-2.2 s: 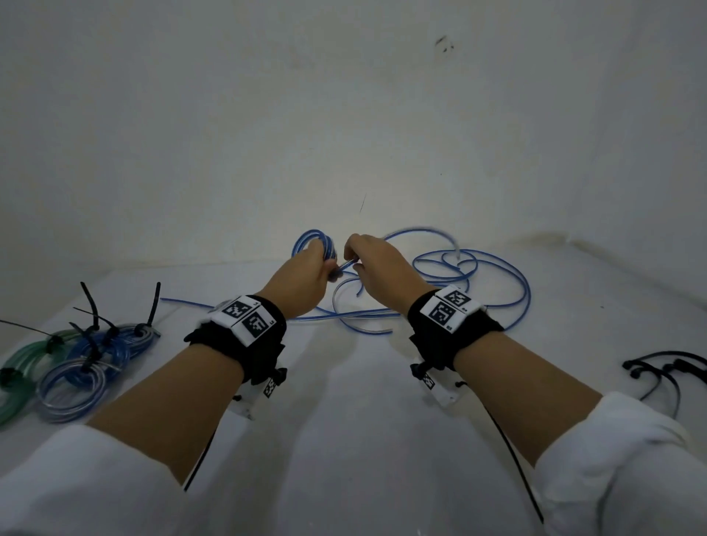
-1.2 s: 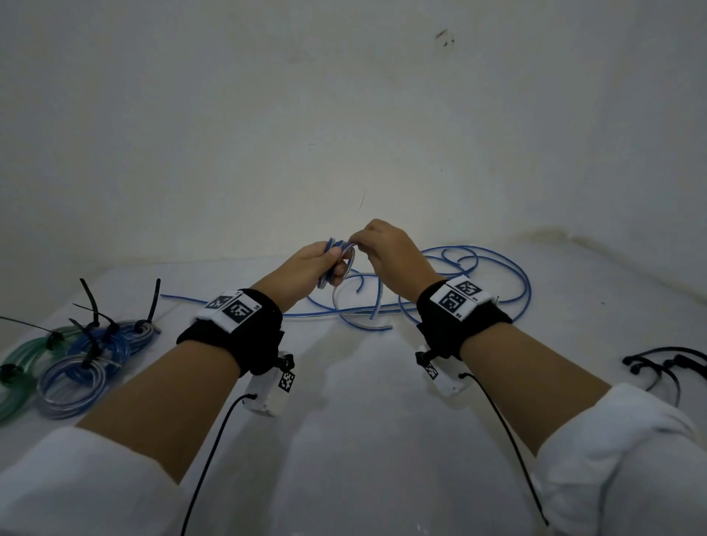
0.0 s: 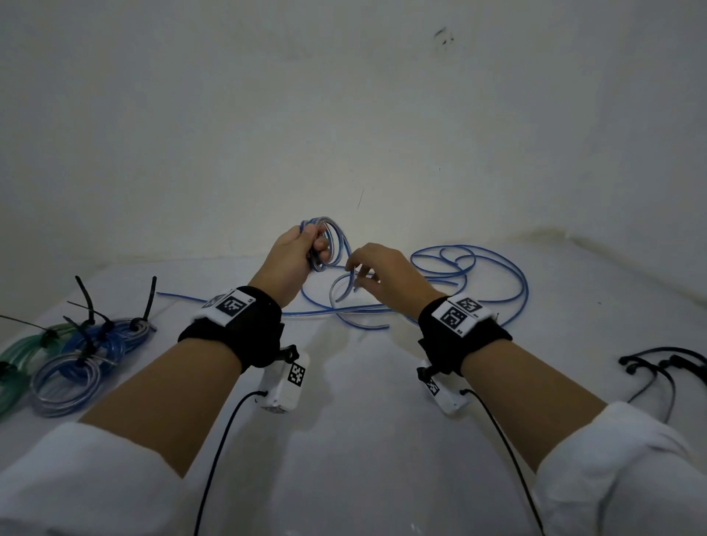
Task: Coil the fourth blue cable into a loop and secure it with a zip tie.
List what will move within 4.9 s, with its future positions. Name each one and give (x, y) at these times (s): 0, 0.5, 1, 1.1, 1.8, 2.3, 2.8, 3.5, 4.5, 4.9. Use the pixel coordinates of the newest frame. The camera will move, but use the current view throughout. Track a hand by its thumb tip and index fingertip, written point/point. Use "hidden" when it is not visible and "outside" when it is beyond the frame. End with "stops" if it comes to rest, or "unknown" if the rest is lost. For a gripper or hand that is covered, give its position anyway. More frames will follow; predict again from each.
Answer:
blue cable (fourth): (327, 243) (326, 246) (349, 255) (357, 264) (384, 284) (460, 281) (578, 301) (591, 312) (438, 261) (375, 264)
black zip tie: (684, 362) (684, 362) (684, 362) (684, 362) (684, 362) (684, 362) (684, 362) (683, 370) (459, 258) (396, 248)
left hand: (312, 223)/(328, 232) (320, 230)/(339, 231) (345, 244)/(350, 255) (353, 249)/(358, 261) (379, 259)/(383, 267) (451, 259)/(457, 274) (572, 280)/(568, 299) (586, 288)/(580, 306) (429, 248)/(425, 259) (368, 247)/(367, 257)
right hand: (358, 279)/(349, 272) (342, 262)/(342, 266) (362, 239)/(353, 215) (363, 242)/(348, 226) (391, 267)/(393, 255) (469, 263)/(474, 255) (678, 337)/(680, 339) outside (465, 272)/(462, 268) (391, 256)/(391, 253)

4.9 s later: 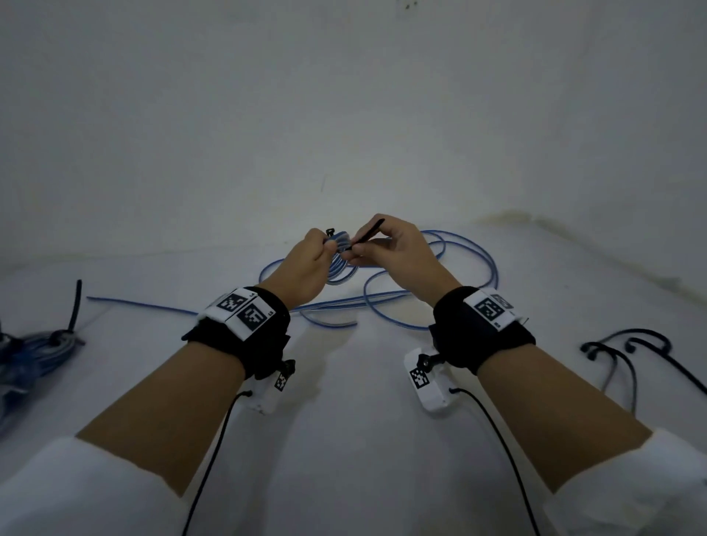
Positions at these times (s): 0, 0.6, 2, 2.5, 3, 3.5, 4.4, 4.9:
blue cable (fourth): (339, 257) (319, 245) (318, 255) (327, 257) (317, 264) (315, 263) (333, 269) (240, 268)
black zip tie: (362, 238) (338, 212) (325, 243) (335, 237) (325, 234) (324, 233) (342, 231) (217, 219)
left hand: (331, 239)/(330, 249) (317, 220)/(313, 227) (310, 229)/(309, 233) (321, 236)/(323, 239) (314, 234)/(321, 235) (312, 233)/(319, 233) (329, 238)/(332, 241) (212, 238)/(208, 241)
right hand: (355, 248)/(355, 245) (335, 212)/(325, 224) (325, 234)/(325, 237) (333, 226)/(326, 222) (326, 222)/(331, 222) (326, 219)/(327, 218) (342, 208)/(337, 209) (244, 223)/(242, 237)

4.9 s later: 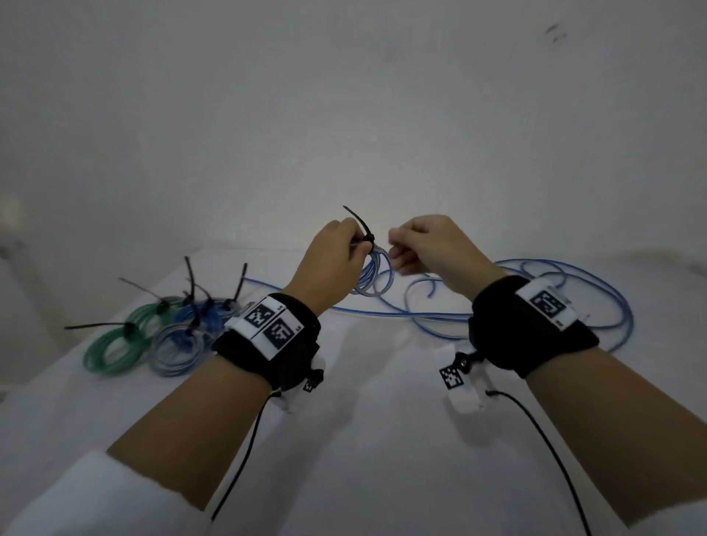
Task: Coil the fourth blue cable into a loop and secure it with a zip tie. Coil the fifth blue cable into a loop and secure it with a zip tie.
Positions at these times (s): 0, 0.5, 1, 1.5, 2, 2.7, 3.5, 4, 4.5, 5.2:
blue cable (fourth): (371, 270) (292, 309) (186, 362) (162, 371) (147, 376) stops
black zip tie: (363, 227) (270, 264) (192, 317) (172, 325) (167, 318) (168, 330) stops
blue cable (fifth): (541, 279) (541, 279) (541, 279) (541, 279) (541, 279) (541, 279) (573, 277) (581, 274) (577, 275) (566, 279)
left hand: (364, 241)/(359, 243) (259, 284)/(279, 284) (162, 333)/(170, 329) (136, 357)/(133, 350) (175, 251)/(176, 251) (401, 314)/(396, 301) (419, 282)/(424, 281) (363, 276)/(364, 285) (398, 269)/(394, 293) (359, 256)/(369, 270)
right hand: (392, 231)/(390, 243) (263, 292)/(280, 288) (181, 353)/(177, 346) (152, 362)/(156, 359) (242, 318)/(239, 321) (498, 341)/(507, 331) (475, 283)/(475, 288) (504, 272)/(502, 273) (443, 273)/(438, 262) (456, 262)/(454, 265)

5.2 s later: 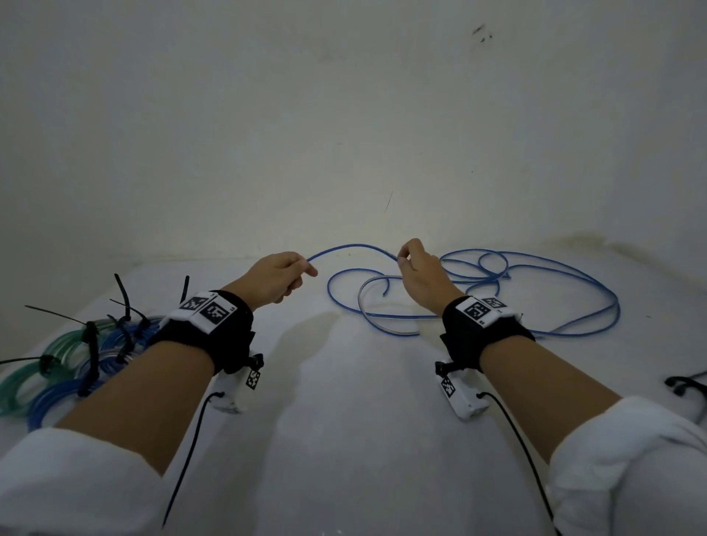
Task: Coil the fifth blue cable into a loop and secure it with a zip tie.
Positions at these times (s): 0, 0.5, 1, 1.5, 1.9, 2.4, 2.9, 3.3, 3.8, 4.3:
blue cable (fifth): (475, 275) (481, 276) (478, 274) (469, 276) (472, 277) (472, 277) (473, 275) (465, 270) (456, 256) (400, 255)
left hand: (304, 260)/(315, 274) (304, 270)/(312, 286) (290, 248)/(305, 259) (308, 236)/(322, 235) (322, 249)/(330, 241) (333, 253)/(341, 257) (347, 253)/(353, 283) (342, 254)/(348, 273) (323, 222)/(334, 236) (316, 214)/(333, 220)
right hand: (403, 260)/(401, 263) (416, 248)/(409, 251) (396, 264)/(383, 271) (374, 272)/(366, 276) (373, 264)/(361, 274) (367, 271)/(365, 266) (372, 266)/(382, 268) (379, 274)/(390, 271) (398, 277)/(403, 271) (408, 272)/(398, 258)

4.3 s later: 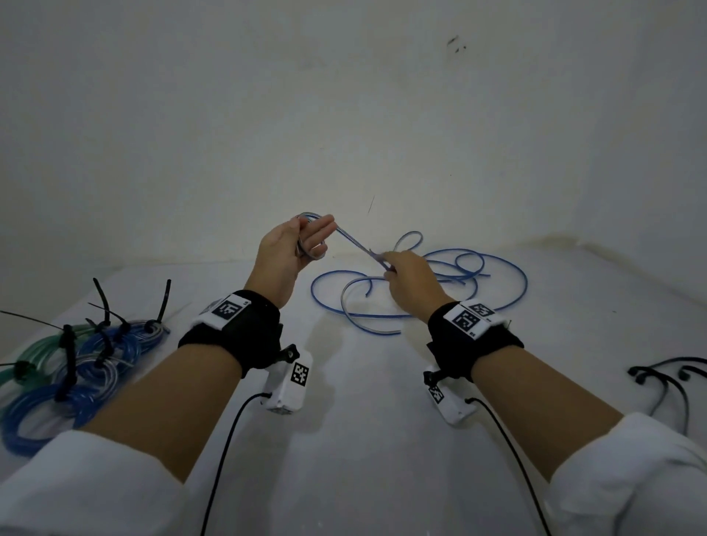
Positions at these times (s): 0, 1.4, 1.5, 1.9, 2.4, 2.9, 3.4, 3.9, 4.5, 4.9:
blue cable (fifth): (381, 256) (368, 261) (362, 262) (359, 265) (352, 267) (338, 256) (342, 255) (321, 242) (334, 262) (335, 257)
left hand: (297, 217)/(314, 223) (345, 263)/(351, 275) (342, 260)/(345, 274) (338, 263)/(346, 277) (339, 269)/(351, 279) (315, 238)/(329, 246) (322, 236)/(334, 244) (307, 225)/(321, 224) (325, 260)/(327, 264) (330, 254)/(333, 264)
right hand: (388, 272)/(379, 259) (360, 260)/(358, 261) (358, 262)/(357, 256) (358, 265)/(356, 266) (365, 252)/(365, 253) (362, 272)/(367, 266) (370, 273)/(371, 272) (380, 276)/(369, 277) (368, 260)/(362, 257) (351, 268)/(352, 259)

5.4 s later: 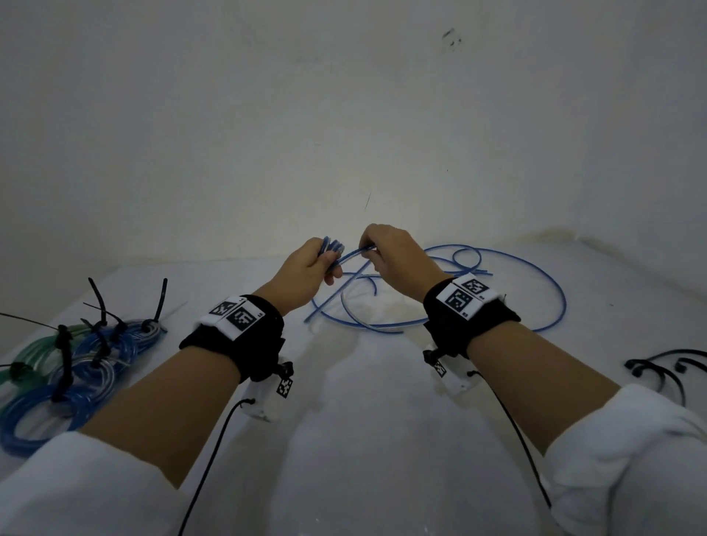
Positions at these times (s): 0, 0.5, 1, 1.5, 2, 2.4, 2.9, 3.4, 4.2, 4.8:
blue cable (fifth): (335, 256) (340, 266) (329, 229) (329, 241) (337, 264) (334, 264) (322, 241) (329, 239) (354, 258) (391, 274)
left hand: (331, 249)/(338, 258) (335, 252)/(341, 265) (307, 219)/(323, 225) (328, 246)/(330, 248) (335, 263)/(340, 270) (328, 252)/(336, 258) (312, 229)/(322, 235) (315, 231)/(328, 233) (346, 241)/(351, 257) (384, 240)/(384, 247)
right hand: (365, 251)/(364, 248) (361, 251)/(361, 248) (390, 280)/(384, 269) (360, 281)/(353, 278) (359, 257)/(353, 256) (368, 255)/(362, 248) (382, 267)/(364, 264) (358, 268)/(357, 268) (375, 250)/(368, 236) (393, 256)/(393, 247)

